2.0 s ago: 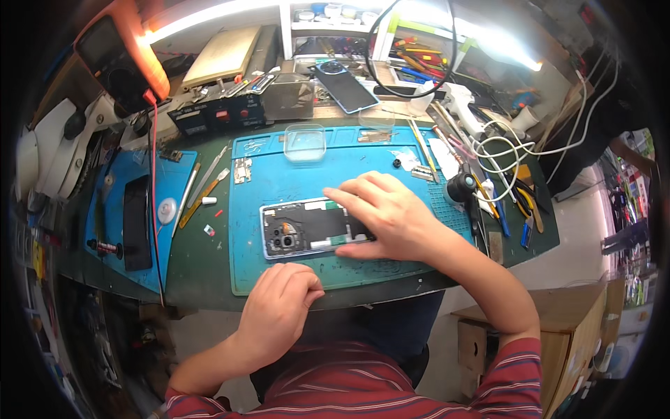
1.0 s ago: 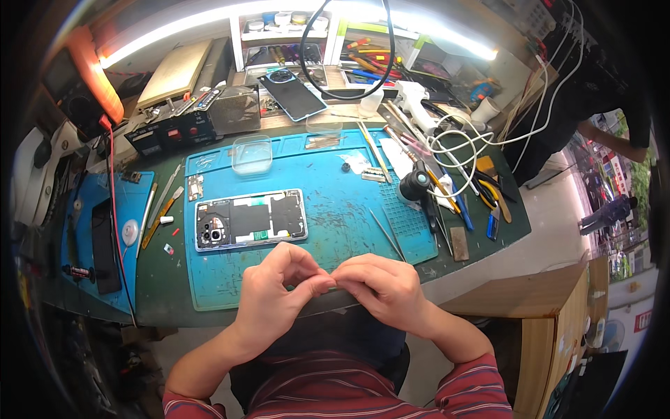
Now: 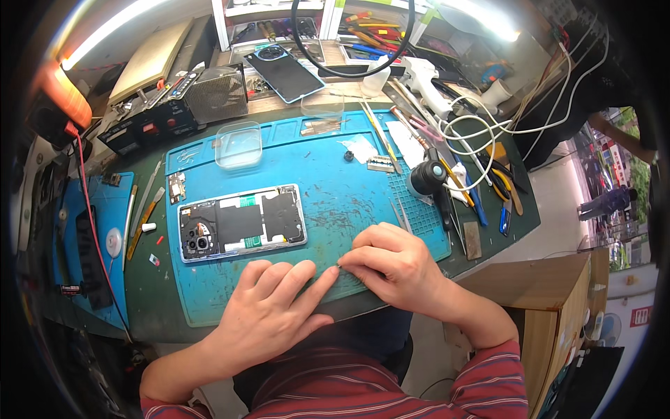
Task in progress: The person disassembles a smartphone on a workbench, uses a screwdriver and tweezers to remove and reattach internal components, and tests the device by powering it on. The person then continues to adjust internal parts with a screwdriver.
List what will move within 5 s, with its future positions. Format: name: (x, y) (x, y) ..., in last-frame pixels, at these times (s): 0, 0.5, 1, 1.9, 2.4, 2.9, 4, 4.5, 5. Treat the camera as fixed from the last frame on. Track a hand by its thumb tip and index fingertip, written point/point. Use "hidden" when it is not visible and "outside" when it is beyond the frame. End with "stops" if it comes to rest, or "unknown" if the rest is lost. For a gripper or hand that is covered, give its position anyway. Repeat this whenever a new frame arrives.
black pen-shaped electric tool: (442, 203) (442, 203) (448, 189) (473, 237) (477, 241) (429, 277) (439, 271) stops
tiny metal phone part: (339, 266) (342, 264) (342, 263) (342, 262) (342, 263) (343, 265) (352, 265) stops
right hand: (351, 267)/(350, 263) (461, 198)/(466, 183) (442, 199)/(453, 185) (470, 251)/(447, 234) (479, 254)/(464, 218) (354, 262)/(373, 237) (336, 270)/(358, 258) stops

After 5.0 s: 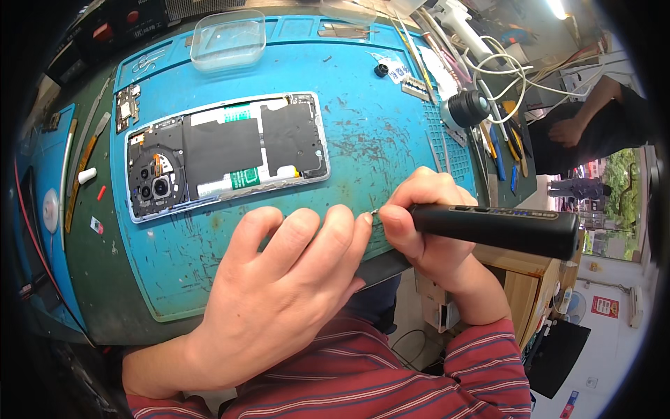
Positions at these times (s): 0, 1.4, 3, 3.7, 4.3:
black pen-shaped electric tool: (492, 227) (492, 225) (494, 225) (494, 225) (511, 185)
right hand: (362, 222)/(389, 202) (363, 218)/(390, 200) (363, 219)/(391, 201) (362, 218)/(391, 203) (387, 191)/(408, 192)

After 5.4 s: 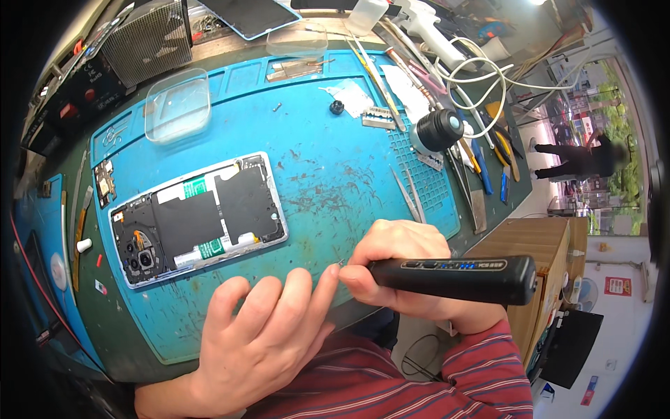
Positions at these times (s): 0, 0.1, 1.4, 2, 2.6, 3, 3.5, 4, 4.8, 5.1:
black pen-shaped electric tool: (450, 278) (457, 275) (461, 281) (472, 275) (397, 281) (376, 273) (459, 233) (459, 213) (449, 247) (450, 249)
right hand: (325, 275)/(354, 266) (325, 275)/(352, 263) (324, 275)/(350, 261) (336, 278)/(361, 257) (361, 268)/(350, 253) (354, 260)/(348, 251) (361, 251)/(363, 230) (329, 252)/(355, 245) (323, 263)/(349, 247) (322, 264)/(349, 248)

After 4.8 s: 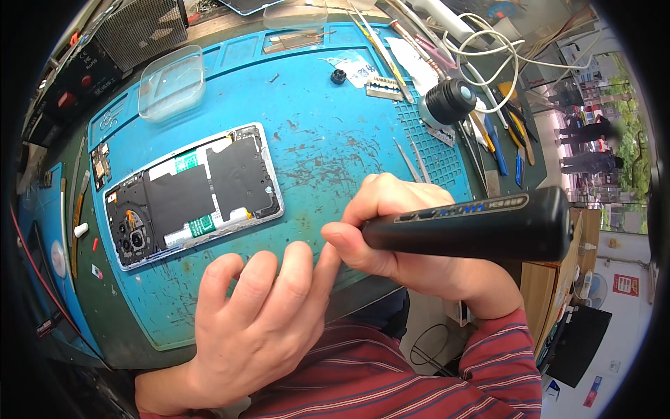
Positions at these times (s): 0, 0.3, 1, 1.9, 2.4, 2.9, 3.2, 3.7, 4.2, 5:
black pen-shaped electric tool: (464, 228) (465, 230) (463, 231) (407, 277) (370, 270) (369, 264) (358, 265) (365, 264) (396, 276) (475, 238)
tiny metal phone part: hidden hidden hidden (339, 239) (334, 243) (330, 251) (332, 251) (335, 250) (337, 250) (341, 246)
left hand: (299, 296)/(322, 250) (298, 294)/(322, 248) (298, 293)/(322, 247) (297, 289)/(329, 238) (294, 293)/(317, 248) (286, 301)/(318, 259) (286, 295)/(309, 259) (296, 303)/(320, 262) (291, 300)/(321, 260) (296, 297)/(321, 259)
right hand: (325, 244)/(354, 227) (324, 245)/(354, 227) (322, 243)/(352, 228) (363, 247)/(361, 228) (350, 252)/(342, 241) (353, 251)/(346, 241) (345, 247)/(331, 234) (350, 253)/(339, 240) (356, 271)/(345, 230) (321, 246)/(360, 235)

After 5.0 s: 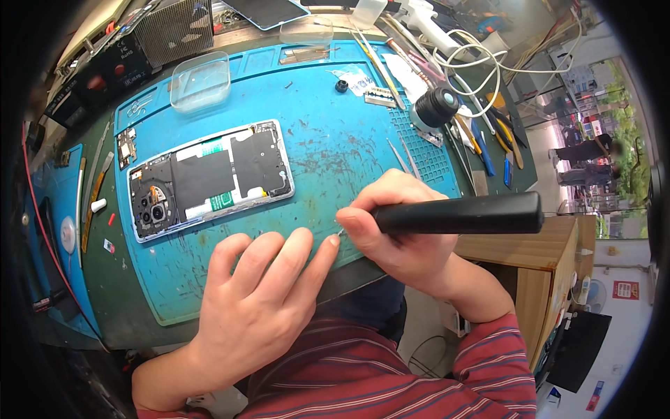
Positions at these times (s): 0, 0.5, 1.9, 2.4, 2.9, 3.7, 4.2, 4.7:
black pen-shaped electric tool: (457, 216) (450, 233) (465, 211) (445, 173) (409, 162) (416, 166) (411, 164) (409, 164)
left hand: (299, 280)/(324, 241) (303, 283)/(322, 244) (288, 275)/(316, 248) (291, 270)/(324, 240) (289, 270)/(324, 235) unknown
right hand: (324, 224)/(358, 215) (314, 237)/(351, 227) (319, 221)/(348, 213) (315, 206)/(350, 210) (306, 219)/(343, 200) stops

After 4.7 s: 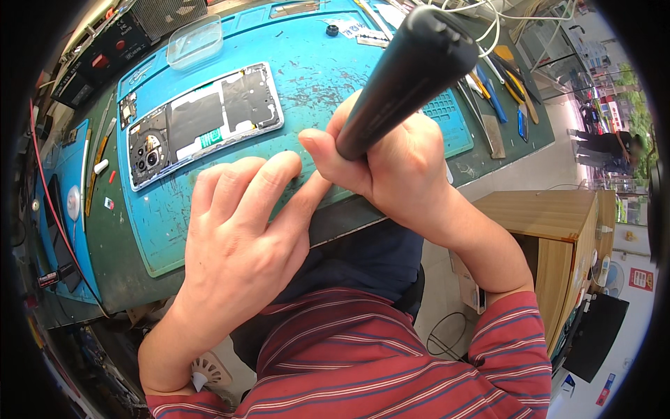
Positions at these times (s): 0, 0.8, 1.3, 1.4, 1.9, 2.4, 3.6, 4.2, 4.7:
black pen-shaped electric tool: (402, 86) (403, 85) (402, 86) (403, 86) (405, 90) (407, 91) (638, 158) (542, 70) (536, 48)
blue toothbrush: (493, 97) (493, 97) (493, 97) (493, 97) (493, 97) (493, 97) (493, 97) (493, 97) (536, 61)
right hand: (295, 149)/(339, 132) (295, 148)/(337, 132) (296, 148)/(336, 132) (297, 148)/(337, 132) (296, 147)/(339, 133) (298, 150)/(337, 133) (565, 166)/(539, 152) (489, 94)/(505, 104) (499, 102)/(499, 83)

